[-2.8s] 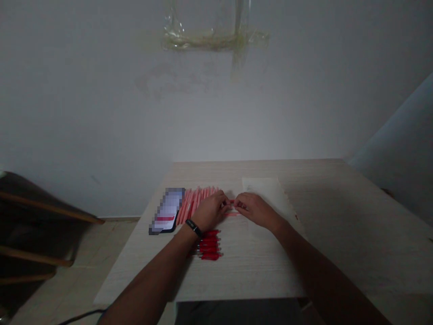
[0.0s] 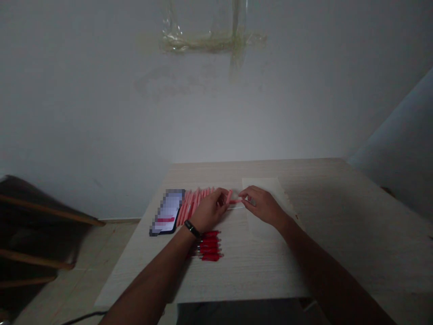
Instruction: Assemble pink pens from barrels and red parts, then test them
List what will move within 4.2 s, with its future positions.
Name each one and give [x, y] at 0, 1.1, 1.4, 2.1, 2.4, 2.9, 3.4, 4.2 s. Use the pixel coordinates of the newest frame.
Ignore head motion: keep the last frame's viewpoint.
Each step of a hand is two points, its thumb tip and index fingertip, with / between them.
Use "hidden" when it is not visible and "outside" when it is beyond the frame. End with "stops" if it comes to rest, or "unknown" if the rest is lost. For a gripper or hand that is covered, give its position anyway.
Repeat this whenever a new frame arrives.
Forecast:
pink pen rear barrel: [229, 198] [229, 203] [229, 203] [230, 203] [237, 213] [238, 219] [234, 216] [234, 216]
left hand: [230, 205]/[231, 198] [230, 209]/[231, 210] unknown
right hand: [243, 200]/[240, 199] [241, 208]/[231, 193] [240, 209]/[230, 193] [242, 209]/[240, 207] [242, 210]/[242, 209] [242, 209]/[241, 209] [241, 205]/[240, 206] [235, 206]/[236, 208]

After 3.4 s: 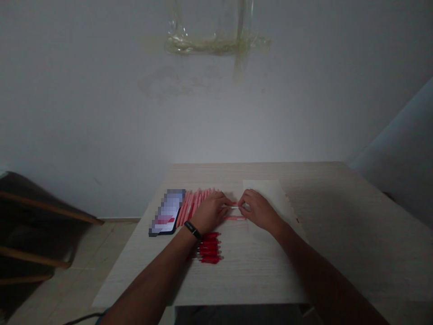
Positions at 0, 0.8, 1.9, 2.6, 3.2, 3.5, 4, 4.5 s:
left hand: [229, 208]/[234, 207] [220, 203]/[222, 204] [221, 205]/[224, 207] [221, 206]/[226, 207] [221, 205]/[225, 206] stops
right hand: [242, 207]/[241, 208] [236, 208]/[237, 210] [240, 202]/[242, 204] [240, 202]/[241, 202] [242, 204]/[240, 205] [240, 202]/[240, 205] [241, 202]/[239, 200] [243, 199]/[242, 200]

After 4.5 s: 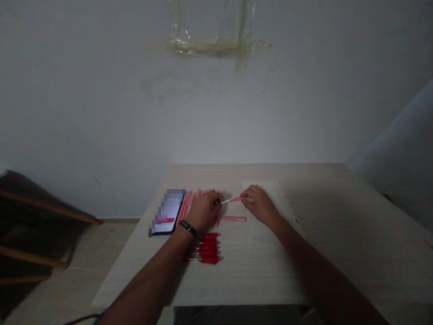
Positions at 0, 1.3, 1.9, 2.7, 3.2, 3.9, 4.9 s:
pink pen front barrel: [239, 199] [244, 197] [239, 202] [235, 206] [235, 208] [247, 198] [251, 194]
pink pen rear barrel: [234, 218] [234, 218] [234, 218] [234, 218] [234, 218] [234, 218] [234, 206]
thin white ink refill: [227, 200] [228, 201] [229, 204] [233, 201] [234, 202] [234, 198] [240, 193]
left hand: [220, 204]/[224, 205] [219, 203]/[223, 205] [223, 206]/[226, 207] [231, 206]/[236, 200] [231, 210]/[238, 202] [233, 212]/[234, 198] [226, 208]/[232, 202]
right hand: [243, 200]/[241, 200] [248, 198]/[247, 198] [244, 203]/[243, 203] [235, 210]/[236, 209] [235, 211]/[235, 211] [250, 201]/[247, 200] [255, 195]/[252, 196]

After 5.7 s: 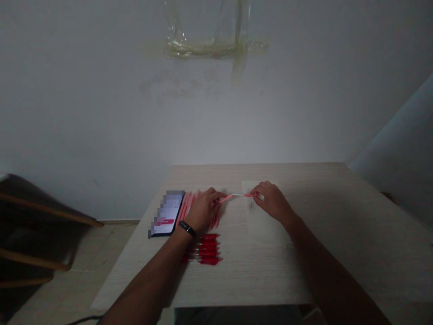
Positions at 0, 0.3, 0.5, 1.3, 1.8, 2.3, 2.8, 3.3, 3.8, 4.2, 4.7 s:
pink pen front barrel: [250, 195] [250, 195] [246, 200] [242, 201] [242, 203] [241, 203] [242, 204] [242, 202] [242, 202] [242, 205] [238, 194]
scribbled white paper sheet: [269, 209] [269, 209] [269, 209] [269, 209] [269, 209] [269, 209] [269, 209] [269, 209] [269, 209] [269, 209] [265, 201]
left hand: [222, 202]/[227, 198] [220, 202]/[227, 198] [221, 206]/[229, 202] [220, 204]/[229, 203] [221, 204]/[229, 204] [221, 204]/[229, 204] [220, 205]/[228, 204] [220, 205]/[228, 204] [225, 208]/[226, 207] [224, 208]/[225, 210] [225, 204]/[224, 204]
right hand: [255, 196]/[253, 197] [256, 196]/[253, 197] [250, 200]/[246, 199] [243, 203]/[241, 198] [243, 204]/[245, 203] [243, 204]/[247, 206] [243, 207]/[246, 205] [242, 206]/[247, 205] [243, 206]/[246, 206] [244, 208]/[246, 207] [253, 207]/[250, 198]

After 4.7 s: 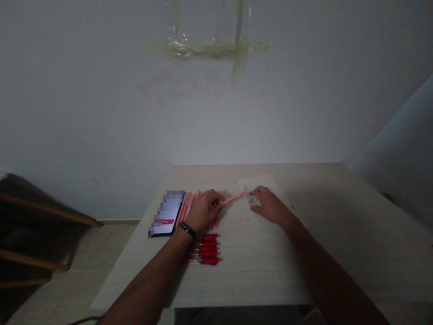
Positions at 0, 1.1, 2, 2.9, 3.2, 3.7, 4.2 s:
pink pen front barrel: [239, 194] [229, 199] [237, 203] [234, 202] [235, 204] [247, 193] [259, 194]
pink pen rear barrel: [225, 201] [207, 194] [214, 202] [212, 200] [212, 200] [227, 193] [268, 183]
left hand: [225, 205]/[225, 204] [224, 198]/[221, 198] [231, 205]/[227, 205] [230, 204]/[228, 203] [231, 205]/[229, 205] [240, 217]/[239, 206] [254, 242]/[257, 219]
right hand: [254, 207]/[250, 198] [257, 210]/[252, 200] [242, 203]/[241, 204] [243, 203]/[240, 204] [242, 205]/[240, 207] [249, 195]/[249, 195] [265, 185]/[265, 185]

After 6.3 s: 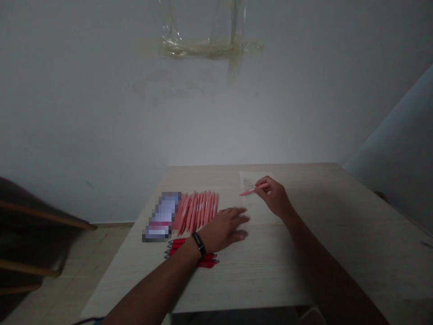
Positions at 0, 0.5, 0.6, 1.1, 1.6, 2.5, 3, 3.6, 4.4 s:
pink pen front barrel: [248, 191] [244, 199] [244, 199] [238, 201] [233, 197] [233, 199] [234, 201] [236, 212] [293, 199]
pink pen rear barrel: [262, 186] [224, 196] [221, 198] [216, 198] [211, 196] [211, 197] [212, 197] [222, 197] [285, 187]
left hand: [247, 240]/[252, 222] [232, 205]/[234, 205] [230, 203]/[233, 206] [227, 200]/[230, 200] [222, 197]/[225, 197] [223, 198]/[225, 198] [224, 199]/[226, 198] [229, 205]/[229, 202] [230, 210]/[232, 201]
right hand: [257, 188]/[258, 188] [241, 200]/[244, 199] [239, 201]/[243, 200] [238, 202]/[238, 199] [243, 198]/[241, 198] [242, 200]/[241, 199] [244, 202]/[241, 202] [236, 213]/[238, 215] [295, 199]/[296, 203]

